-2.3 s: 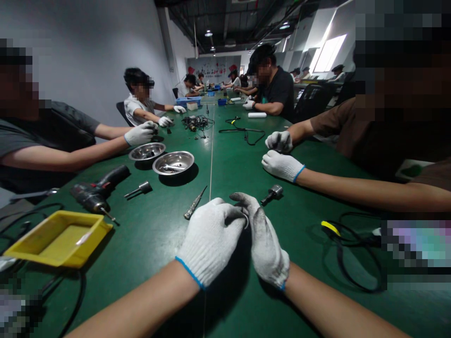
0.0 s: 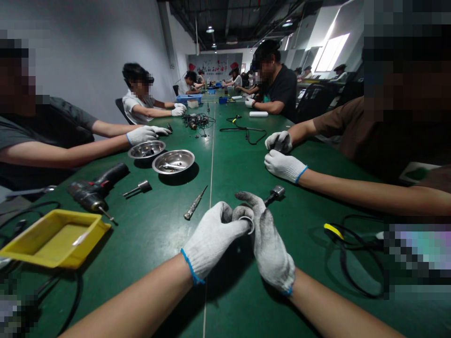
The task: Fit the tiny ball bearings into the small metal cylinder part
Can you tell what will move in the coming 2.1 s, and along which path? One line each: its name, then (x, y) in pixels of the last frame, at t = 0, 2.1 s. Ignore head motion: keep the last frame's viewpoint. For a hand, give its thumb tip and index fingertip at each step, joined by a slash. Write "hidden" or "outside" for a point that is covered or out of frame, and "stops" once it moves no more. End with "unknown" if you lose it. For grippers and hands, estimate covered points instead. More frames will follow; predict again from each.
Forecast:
metal cylinder part with shaft: (246, 224) (218, 204)
left hand: (249, 222)/(231, 223) (224, 209)/(218, 198)

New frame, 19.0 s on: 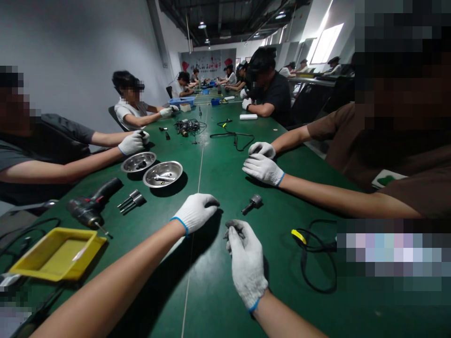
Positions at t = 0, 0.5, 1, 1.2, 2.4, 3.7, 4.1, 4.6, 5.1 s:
metal cylinder part with shaft: (255, 202) (255, 202) (255, 202) (255, 202) (255, 202) (232, 207) (228, 207) (224, 224) (218, 229)
left hand: (214, 208)/(220, 207) (217, 210)/(220, 207) (236, 179)/(236, 176) (241, 177)/(240, 174) (201, 217)/(207, 205) (206, 220)/(210, 217) (205, 220)/(210, 217) (208, 222)/(211, 222) (213, 224)/(218, 227)
right hand: (228, 227)/(225, 226) (228, 228)/(224, 228) (229, 229)/(224, 228) (228, 229)/(223, 228) (228, 228)/(226, 222) (232, 213)/(234, 201) (226, 213)/(226, 206) (216, 229)/(221, 217) (213, 235)/(213, 222)

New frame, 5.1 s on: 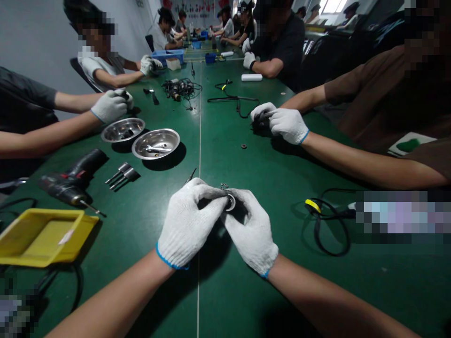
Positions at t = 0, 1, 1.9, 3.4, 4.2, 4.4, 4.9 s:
left hand: (224, 198)/(228, 200) (223, 202)/(225, 209) (220, 203)/(226, 204) (223, 205)/(222, 208) stops

